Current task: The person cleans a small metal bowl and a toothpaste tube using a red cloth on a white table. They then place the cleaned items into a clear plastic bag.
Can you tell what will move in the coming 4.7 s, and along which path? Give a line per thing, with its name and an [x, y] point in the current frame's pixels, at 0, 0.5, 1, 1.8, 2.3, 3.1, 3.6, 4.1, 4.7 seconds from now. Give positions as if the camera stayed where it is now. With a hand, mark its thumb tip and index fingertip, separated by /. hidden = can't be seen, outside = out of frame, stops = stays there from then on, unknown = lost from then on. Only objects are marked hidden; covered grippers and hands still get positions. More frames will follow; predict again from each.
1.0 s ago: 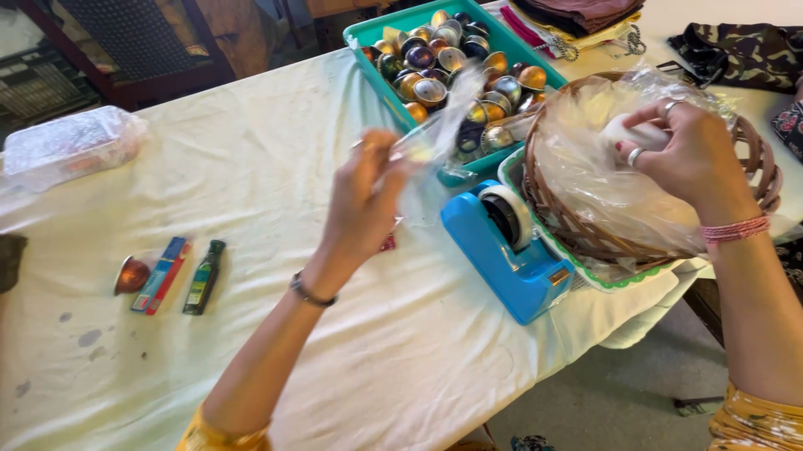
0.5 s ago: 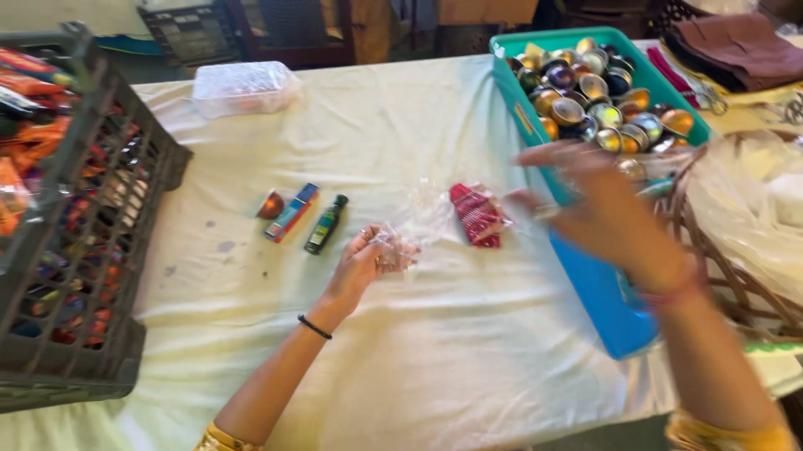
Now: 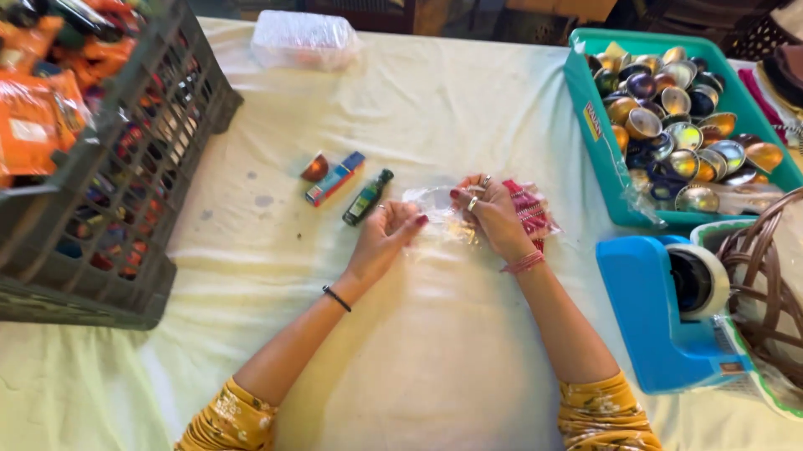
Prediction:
clear plastic bag: [437, 213] [437, 208] [432, 199] [439, 219] [435, 295] [438, 264] [446, 249] [432, 226] [438, 288]
left hand: [412, 217]/[412, 211] [394, 210]/[404, 205] [414, 225]/[415, 223] [407, 218]/[412, 212] [407, 211]/[424, 241] [388, 202]/[400, 217] [405, 213]/[420, 220] [370, 195]/[408, 206] [415, 238]/[428, 247]
right hand: [455, 194]/[458, 190] [468, 180]/[474, 182] [473, 183]/[471, 185] [473, 202]/[470, 205] [442, 238]/[438, 240] [455, 219]/[453, 223] [472, 190]/[461, 197] [458, 220]/[450, 215] [442, 243]/[439, 242]

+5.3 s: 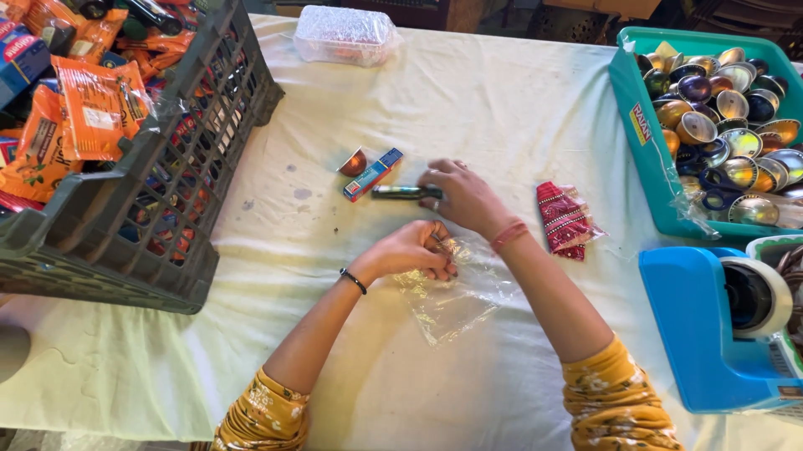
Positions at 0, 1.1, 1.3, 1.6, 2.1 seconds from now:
clear plastic bag: [454, 288] [456, 262] [454, 271] [451, 268] [445, 269]
small dark green bottle: [405, 193] [491, 197] [474, 219] [459, 210] [435, 231]
left hand: [446, 261]/[450, 249] [445, 222]/[446, 226] [450, 235]/[454, 233] [445, 223]/[447, 220] [443, 218]/[448, 220]
right hand: [429, 202]/[421, 182] [516, 185]/[510, 191] [493, 197]/[494, 211] [472, 197]/[478, 186] [472, 202]/[463, 199]

